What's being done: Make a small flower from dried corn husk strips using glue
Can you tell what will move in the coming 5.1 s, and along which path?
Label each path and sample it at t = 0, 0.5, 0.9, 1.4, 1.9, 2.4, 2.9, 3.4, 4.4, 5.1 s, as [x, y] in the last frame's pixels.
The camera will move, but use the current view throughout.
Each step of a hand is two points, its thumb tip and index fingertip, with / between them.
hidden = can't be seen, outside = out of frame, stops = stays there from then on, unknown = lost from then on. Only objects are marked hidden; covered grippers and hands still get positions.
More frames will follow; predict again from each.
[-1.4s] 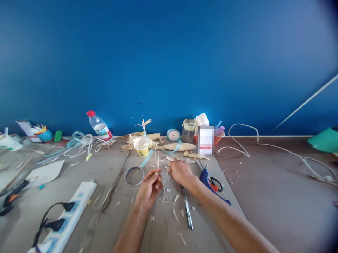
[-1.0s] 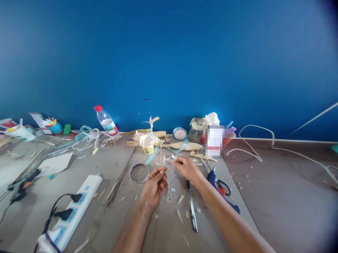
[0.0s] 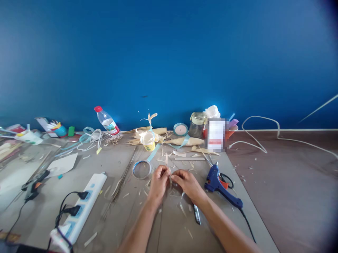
small corn husk petal piece: [168, 171] [171, 173] [172, 174] [171, 172] [178, 173] [175, 173] [178, 173] [168, 171] [175, 171] [175, 172]
left hand: [171, 169]/[169, 173] [171, 171]/[169, 171] [172, 171]/[170, 168] [170, 170]/[167, 168] [178, 176]/[176, 174] [177, 175]/[173, 178] [181, 178]/[176, 180] [169, 170]/[166, 174] [177, 173]/[175, 176] [178, 175]/[175, 180]
right hand: [173, 176]/[173, 180] [174, 175]/[177, 183] [179, 171]/[180, 179] [177, 170]/[179, 179] [182, 167]/[182, 172] [185, 165]/[182, 169] [182, 167]/[183, 174] [178, 176]/[180, 178] [196, 160]/[194, 157] [206, 150]/[202, 148]

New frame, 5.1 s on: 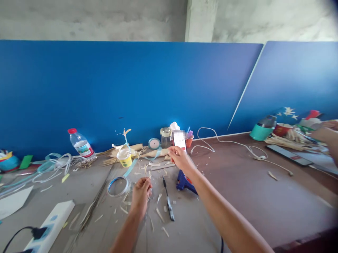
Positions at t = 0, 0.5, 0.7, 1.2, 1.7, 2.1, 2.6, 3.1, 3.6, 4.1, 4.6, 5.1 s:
small corn husk petal piece: [149, 176] [148, 176] [148, 176] [150, 178] [150, 178] [150, 178] [150, 178] [147, 177] [143, 181] [142, 181] [147, 177] [148, 178]
blue hot glue gun: [185, 183] [186, 183] [185, 182] [181, 183] [176, 191] [170, 187] stops
black-handled scissors: [190, 177] [190, 177] [190, 177] [190, 177] [190, 177] [187, 178] [187, 168] [153, 191] [147, 193] [148, 192] [158, 182] [158, 184]
left hand: [152, 178]/[150, 184] [148, 178]/[147, 184] [148, 178]/[148, 185] [150, 179]/[149, 186] [150, 179]/[149, 185] [151, 179]/[150, 185] [151, 179]/[150, 184] [149, 178]/[149, 185] [146, 177]/[146, 185] [145, 178]/[143, 186] [148, 178]/[146, 186] [149, 178]/[148, 183]
right hand: [170, 152]/[168, 153] [193, 177]/[192, 182] [192, 178]/[192, 183] [189, 191]/[185, 183] [192, 202]/[181, 193] [191, 180]/[190, 181] [197, 165]/[196, 168] [168, 183]/[166, 185] [155, 191]/[155, 196] [152, 206]/[149, 196] [155, 186]/[158, 187] [158, 189]/[159, 190]

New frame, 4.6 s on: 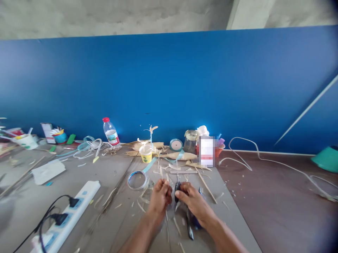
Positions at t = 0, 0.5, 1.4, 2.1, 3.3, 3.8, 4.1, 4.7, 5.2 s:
right hand: [175, 192]/[178, 193] [178, 196]/[179, 197] [178, 200]/[177, 201] stops

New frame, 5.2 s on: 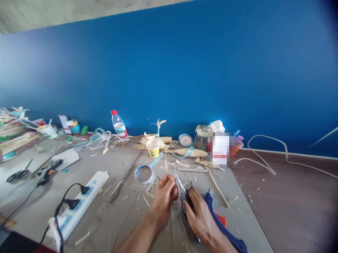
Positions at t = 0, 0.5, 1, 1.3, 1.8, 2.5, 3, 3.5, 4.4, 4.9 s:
small corn husk petal piece: [175, 178] [175, 178] [175, 177] [175, 177] [174, 176] [185, 186] [185, 187] [185, 187] [175, 179] [174, 180]
black-handled scissors: [183, 189] [181, 189] [181, 189] [181, 190] [186, 189] [191, 186] [192, 186] [189, 187] [182, 189] [181, 189]
left hand: [175, 177]/[174, 186] [175, 177]/[174, 185] [175, 176]/[174, 184] [174, 176]/[173, 184] [175, 177]/[174, 180] [186, 186]/[183, 191] [189, 187]/[185, 194] [189, 187]/[184, 192] [177, 180]/[177, 185] [175, 178]/[174, 183]
right hand: [185, 201]/[184, 204] [183, 201]/[182, 205] [183, 200]/[181, 204] [185, 200]/[183, 204] [186, 197]/[189, 205] [188, 188]/[187, 186] [187, 190]/[188, 190] [188, 193]/[187, 197] [187, 202]/[191, 205] [187, 202]/[191, 206]

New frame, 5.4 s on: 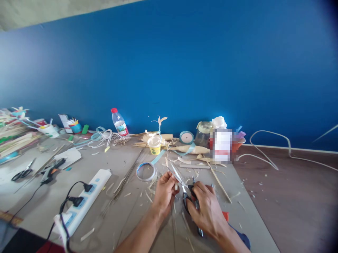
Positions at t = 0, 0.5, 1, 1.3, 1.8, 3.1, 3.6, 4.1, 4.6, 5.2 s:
small corn husk petal piece: [175, 177] [174, 179] [174, 180] [174, 180] [173, 182] [179, 182] [182, 180] [188, 184] [196, 183] [196, 182]
black-handled scissors: [183, 186] [186, 186] [183, 187] [183, 186] [193, 184] [221, 173] [225, 180] stops
left hand: [177, 175]/[177, 180] [175, 173]/[174, 179] [174, 173]/[174, 180] [173, 172]/[172, 180] [173, 172]/[172, 178] [180, 176]/[179, 175] [184, 180]/[182, 176] [192, 185]/[189, 182] [186, 180]/[191, 180] [189, 184]/[187, 184]
right hand: [189, 198]/[193, 203] [191, 196]/[195, 203] [189, 199]/[193, 204] [189, 198]/[191, 204] [192, 190]/[199, 200] [224, 179]/[224, 176] [202, 176]/[197, 174] [191, 184]/[191, 189] [199, 176]/[199, 184] [199, 177]/[198, 181]

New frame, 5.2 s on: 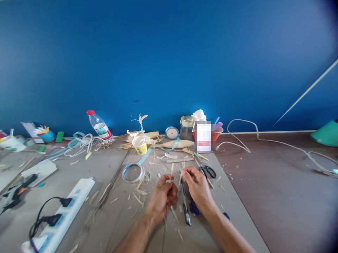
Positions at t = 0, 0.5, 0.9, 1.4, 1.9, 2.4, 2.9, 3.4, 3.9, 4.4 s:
small corn husk petal piece: [181, 176] [180, 177] [177, 179] [171, 177] [171, 176] [171, 176] [170, 175] stops
long dried corn husk strip: [204, 173] [204, 173] [204, 173] [204, 173] [204, 173] [201, 171] [205, 169] [201, 155] [187, 161] [188, 164]
left hand: [174, 179]/[173, 179] [179, 182]/[175, 181] [178, 182]/[173, 185] [174, 181]/[169, 184] [173, 180]/[168, 185] [173, 181]/[169, 185] [171, 180]/[168, 184] stops
right hand: [183, 171]/[183, 175] [183, 172]/[183, 175] [182, 171]/[181, 174] [207, 169]/[209, 174] [210, 171]/[211, 175] [209, 171]/[209, 172] [220, 180]/[215, 179] [213, 166]/[207, 164] [199, 165]/[198, 168] [189, 189]/[178, 176]

